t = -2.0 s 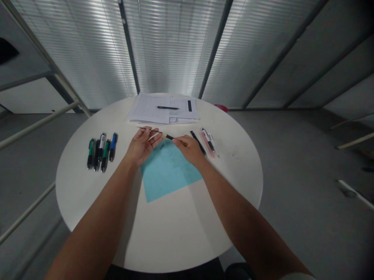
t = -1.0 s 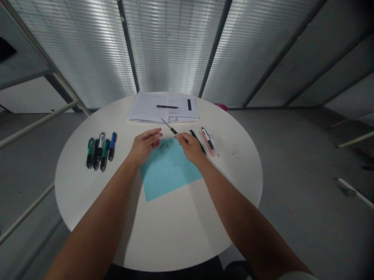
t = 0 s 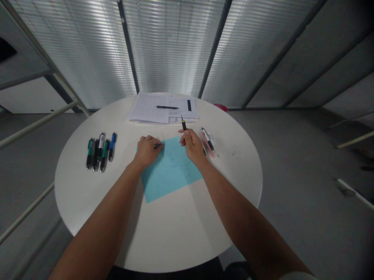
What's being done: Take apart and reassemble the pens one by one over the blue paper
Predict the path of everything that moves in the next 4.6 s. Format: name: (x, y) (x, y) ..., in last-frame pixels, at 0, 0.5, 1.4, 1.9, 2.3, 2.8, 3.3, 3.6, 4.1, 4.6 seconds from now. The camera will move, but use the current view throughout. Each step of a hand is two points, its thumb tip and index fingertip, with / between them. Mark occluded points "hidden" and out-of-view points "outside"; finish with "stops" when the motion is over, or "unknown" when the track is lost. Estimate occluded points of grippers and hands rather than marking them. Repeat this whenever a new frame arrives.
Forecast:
yellow pen with black grip: (186, 133) (185, 133) (176, 140) (176, 139) (176, 139) (176, 140) (176, 140) (175, 140) (175, 140) (178, 138)
small silver pen tip: (157, 145) (150, 139) hidden hidden hidden hidden hidden hidden hidden (147, 141)
left hand: (163, 146)/(163, 147) (159, 136)/(159, 136) (159, 133)/(159, 133) (159, 133)/(157, 132) (160, 133)/(159, 132) (160, 135)/(161, 134) (162, 135)/(162, 136) (164, 137)/(163, 138) (164, 139)/(162, 135) (152, 145)/(152, 140)
right hand: (187, 130)/(179, 132) (184, 132)/(177, 133) (173, 140)/(172, 140) (173, 140)/(172, 140) (173, 140)/(172, 140) (172, 141)/(172, 139) (173, 141)/(172, 139) (172, 142)/(172, 139) (172, 142)/(171, 139) (175, 139)/(174, 138)

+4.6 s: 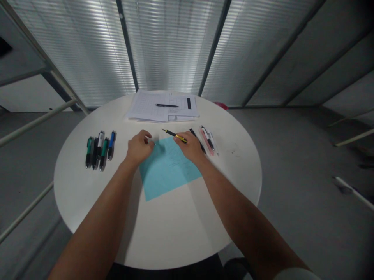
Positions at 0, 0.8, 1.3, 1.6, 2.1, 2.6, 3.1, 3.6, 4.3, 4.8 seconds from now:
yellow pen with black grip: (177, 136) (175, 138) (175, 140) (175, 140) (174, 140) stops
small silver pen tip: (147, 139) (156, 133) (159, 136) (160, 139) stops
left hand: (151, 143)/(151, 139) (160, 135)/(157, 134) (162, 138)/(160, 136) (163, 139)/(161, 140) stops
right hand: (174, 138)/(173, 137) (173, 140)/(172, 138) (172, 141)/(172, 139) (172, 141)/(171, 137) (172, 141)/(167, 139) (171, 143)/(171, 143) (170, 146)/(171, 140) (170, 145)/(171, 141) stops

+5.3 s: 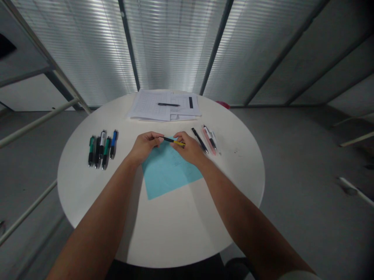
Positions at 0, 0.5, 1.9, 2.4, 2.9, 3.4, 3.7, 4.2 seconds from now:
yellow pen with black grip: (174, 142) (173, 141) (182, 136) (196, 139) (197, 141) (196, 136) (196, 140) (196, 139)
small silver pen tip: (162, 138) (161, 137) (166, 141) (183, 152) (187, 155) (179, 142) (185, 153) (186, 154)
left hand: (165, 140)/(164, 138) (163, 139)/(162, 137) (168, 147)/(167, 141) (154, 147)/(161, 141) (153, 145)/(158, 140) stops
right hand: (172, 143)/(174, 140) (172, 142)/(174, 140) (204, 119)/(192, 132) (213, 120)/(203, 132) (204, 119)/(197, 129) (189, 133)/(192, 133) (187, 142)/(186, 147) (189, 142)/(190, 149)

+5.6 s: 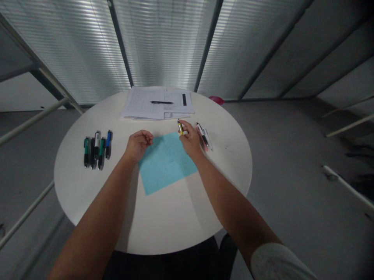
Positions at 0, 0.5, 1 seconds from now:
right hand: (181, 137)/(179, 122) (182, 135)/(180, 124) (185, 138)/(179, 132)

